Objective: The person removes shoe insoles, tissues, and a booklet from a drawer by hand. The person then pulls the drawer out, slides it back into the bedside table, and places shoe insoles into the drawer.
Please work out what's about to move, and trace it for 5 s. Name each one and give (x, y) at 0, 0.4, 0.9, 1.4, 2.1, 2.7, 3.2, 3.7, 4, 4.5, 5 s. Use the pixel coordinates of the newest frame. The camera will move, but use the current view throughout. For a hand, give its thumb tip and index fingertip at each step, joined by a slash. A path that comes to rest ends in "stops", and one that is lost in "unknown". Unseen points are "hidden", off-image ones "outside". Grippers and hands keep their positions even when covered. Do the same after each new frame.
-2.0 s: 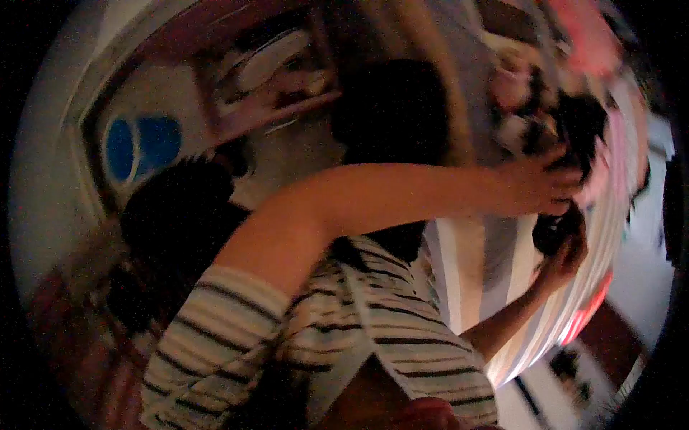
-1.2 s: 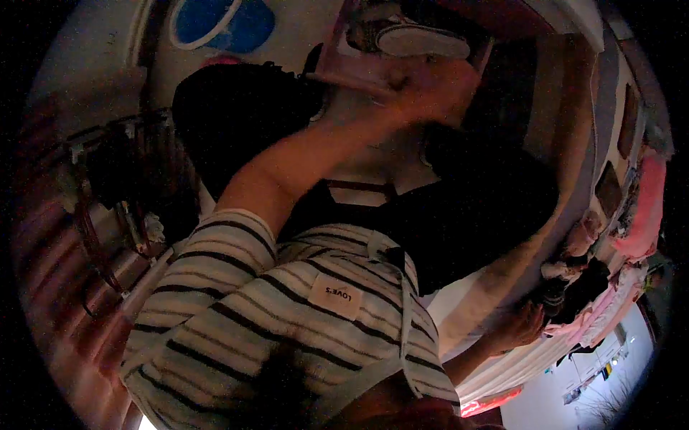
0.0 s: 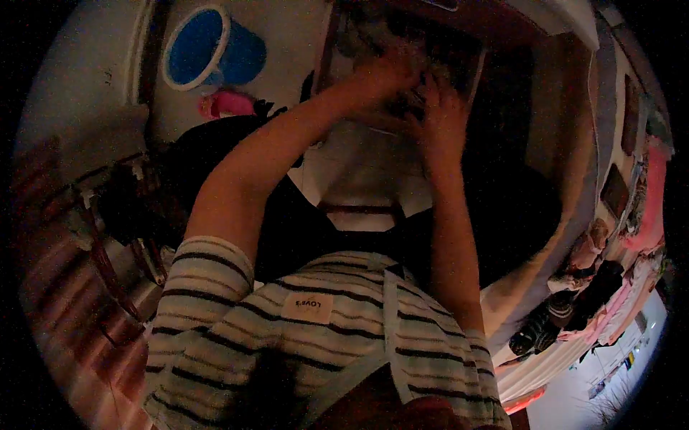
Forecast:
white insoles with colorful patterned backs: (409, 94) (376, 81) (357, 148) (414, 160) (349, 130) (385, 145) (381, 135) (346, 121) (313, 112) (356, 149) (362, 146)
checkered insole: hidden hidden (347, 60) (365, 60) hidden hidden hidden hidden hidden hidden hidden
stack of plain white insoles: hidden (383, 41) (383, 41) (383, 41) (383, 41) (383, 41) (377, 29) (357, 22) (381, 30) (393, 57) (404, 82)
left hand: (398, 75)/(411, 72) (365, 81)/(372, 57) (323, 82)/(341, 78) (326, 76)/(331, 66) (342, 108)/(340, 101) (385, 127)/(374, 123) (380, 117)/(371, 118) (339, 110)/(331, 105) (312, 104)/(309, 99) (337, 110)/(357, 105) (336, 130)/(361, 125)
right hand: (421, 107)/(429, 83) (396, 112)/(397, 100) (351, 156)/(365, 134) (405, 173)/(423, 148) (372, 98)/(383, 78) (394, 30)/(374, 20) (393, 39)/(385, 29) (370, 46)/(368, 19) (359, 47)/(384, 12) (381, 63)/(398, 41) (384, 86)/(407, 61)

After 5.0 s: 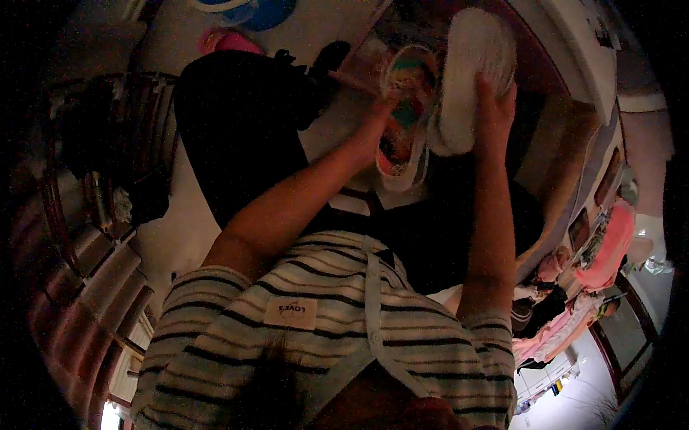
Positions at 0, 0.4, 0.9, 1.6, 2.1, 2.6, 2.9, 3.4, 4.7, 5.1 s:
stack of plain white insoles: (474, 78) (382, 106) (396, 84) (386, 93) (379, 88) (377, 44) (381, 46) (364, 42) hidden (386, 30)
black insoles: hidden hidden hidden (462, 69) (434, 93) (387, 96) (392, 97) (379, 98) (356, 52) (372, 51)
floral embroidered insoles: hidden (414, 32) (414, 32) (414, 32) (414, 32) (414, 32) (414, 32) (414, 32) (389, 100) (393, 110)
left hand: (395, 89)/(406, 97) (392, 96)/(394, 98) (404, 89)/(397, 88) (395, 90)/(375, 81) (388, 83)/(367, 77) (388, 79)/(371, 75) (394, 80)/(374, 80) (379, 77)/(360, 76) (363, 69)/(372, 71) (384, 69)/(374, 67)
right hand: (477, 73)/(491, 64) (392, 110)/(413, 84) (412, 92)/(427, 74) (473, 70)/(484, 66) (442, 84)/(449, 80) (435, 70)/(446, 61) (469, 70)/(478, 55) (441, 97)/(436, 81) (413, 110)/(420, 99) (421, 119)/(413, 114)

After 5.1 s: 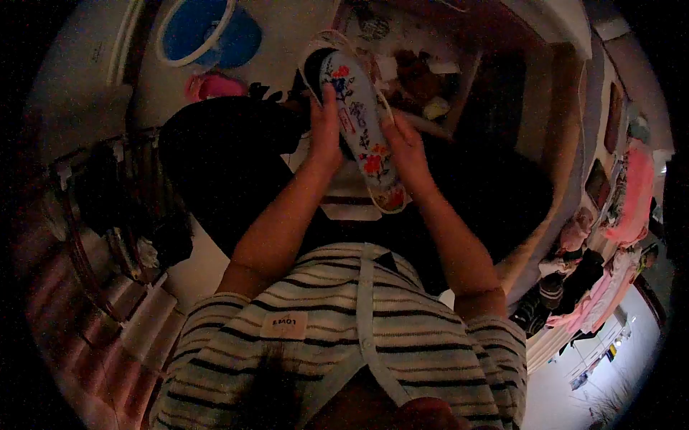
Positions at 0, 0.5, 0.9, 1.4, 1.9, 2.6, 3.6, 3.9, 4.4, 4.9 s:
white insoles with colorful patterned backs: hidden (414, 107) (380, 131) (442, 274) (453, 380) hidden hidden hidden hidden hidden
stack of plain white insoles: (326, 43) (341, 47) (387, 91) (468, 197) hidden hidden hidden hidden hidden hidden
black insoles: (317, 68) (331, 68) (368, 104) (442, 193) hidden hidden hidden hidden hidden hidden
red and white tissue packet: (375, 63) (375, 63) (375, 63) (375, 63) (375, 63) (375, 63) (327, 109) (307, 121) (298, 120) (371, 154)
mustard brown socks: (418, 77) (418, 77) (418, 77) (418, 77) (418, 77) (418, 77) (418, 77) (368, 104) (403, 88) (455, 186)
left hand: (329, 81)/(328, 82) (340, 82)/(346, 86) (360, 111)/(366, 109) (411, 205)/(415, 181) (334, 196)/(337, 191) (352, 146)/(349, 140) (327, 114)/(316, 106) (302, 114)/(295, 111) (299, 115)/(300, 111) (355, 174)/(366, 149)
right hand: (385, 119)/(378, 117) (420, 100)/(418, 94) (379, 113)/(398, 86) (434, 296)/(460, 251) (481, 335)/(494, 332) (487, 270)/(502, 260) (322, 134)/(325, 112) (367, 101)/(377, 85) (384, 95)/(391, 85) (470, 196)/(452, 168)

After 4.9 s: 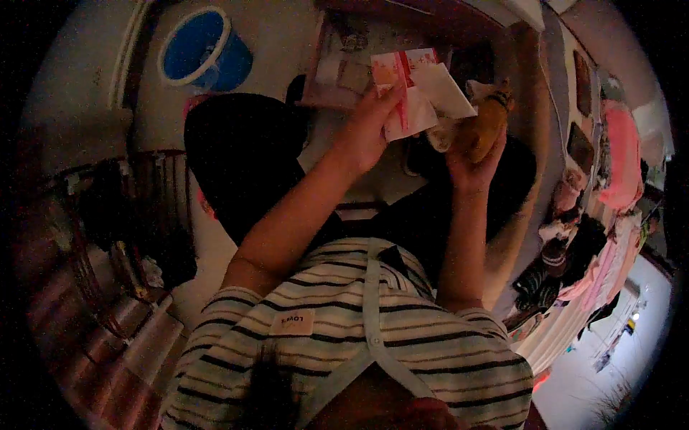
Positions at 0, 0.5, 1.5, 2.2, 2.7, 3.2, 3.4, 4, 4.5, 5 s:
red and white tissue packet: (406, 91) (385, 81) (454, 112) (455, 122) (450, 123) (449, 130) (448, 141) (377, 100) (374, 166) (382, 158)
white folded tissue: (445, 91) (432, 91) (473, 127) (472, 144) (464, 141) (483, 165) (486, 174) (480, 148) (412, 130) (359, 73)
mustard brown socks: (484, 125) (503, 150) (560, 304) (547, 318) stops
beige socks: (442, 133) (471, 156) (554, 283) (558, 291) (556, 305) hidden hidden hidden hidden hidden
left hand: (402, 89)/(406, 76) (422, 111)/(417, 87) (476, 129)/(495, 133) (475, 141)/(493, 146) (468, 142)/(486, 143) (471, 166)/(474, 147) (470, 167)/(468, 148) (389, 102)/(387, 95) (376, 161)/(377, 158) (372, 147)/(370, 142)
right hand: (503, 122)/(481, 102) (529, 160)/(509, 129) (572, 316)/(572, 301) (562, 295)/(565, 292) (576, 321)/(580, 307) (556, 278)/(571, 270) (485, 199)/(498, 185) (478, 155)/(476, 146) (415, 133)/(421, 129) (359, 76)/(363, 67)

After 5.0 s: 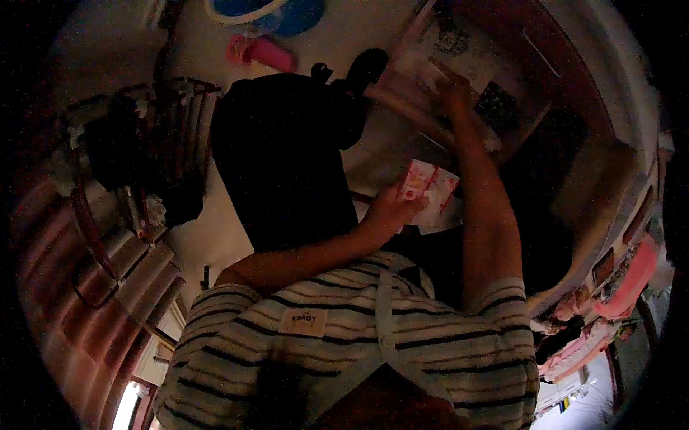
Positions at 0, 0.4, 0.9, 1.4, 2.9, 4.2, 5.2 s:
red and white tissue packet: (428, 193) (434, 187) (412, 179) (396, 161) (468, 387) hidden hidden
white folded tissue: (436, 75) (481, 85) (424, 64) (433, 88) hidden hidden hidden
pale yellow rolled socks: (487, 138) (487, 138) (487, 138) (487, 138) hidden hidden (450, 109)
left hand: (428, 197)/(426, 183) (430, 193)/(430, 177) (410, 181)/(408, 170) (399, 166)/(397, 155) (460, 197)/(458, 167) (418, 135)/(422, 130) (445, 135)/(434, 114)
right hand: (436, 79)/(443, 70) (474, 94)/(481, 88) (402, 58)/(420, 50) (425, 86)/(440, 82) (456, 394)/(460, 397) (456, 120)/(463, 112) (465, 115)/(470, 95)

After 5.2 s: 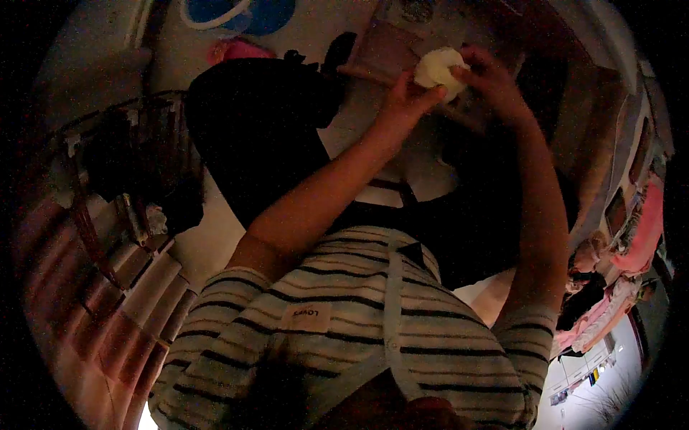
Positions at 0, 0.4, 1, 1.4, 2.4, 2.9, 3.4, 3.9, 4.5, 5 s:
pale yellow rolled socks: (441, 73) (451, 89) (373, 65) (370, 62) (383, 100) (399, 135) (425, 156) (497, 196) (585, 327) (553, 290)
dark reddish brown socks: hidden hidden (437, 84) (439, 85) (468, 73) (454, 69) (484, 124) (522, 257) (583, 342) hidden
left hand: (441, 85)/(426, 71) (451, 111)/(441, 76) (374, 57)/(355, 42) (373, 55)/(346, 36) (364, 54)/(366, 51) (403, 86)/(394, 70) (476, 126)/(472, 100) (546, 255)/(560, 203) (474, 97)/(479, 56) (441, 108)/(449, 68)
right hand: (456, 68)/(456, 50) (486, 88)/(480, 76) (432, 76)/(437, 67) (432, 80)/(434, 73) (491, 68)/(477, 58) (456, 63)/(459, 51) (485, 136)/(507, 105) (508, 256)/(531, 229) (580, 346)/(592, 349) (543, 341)/(549, 346)

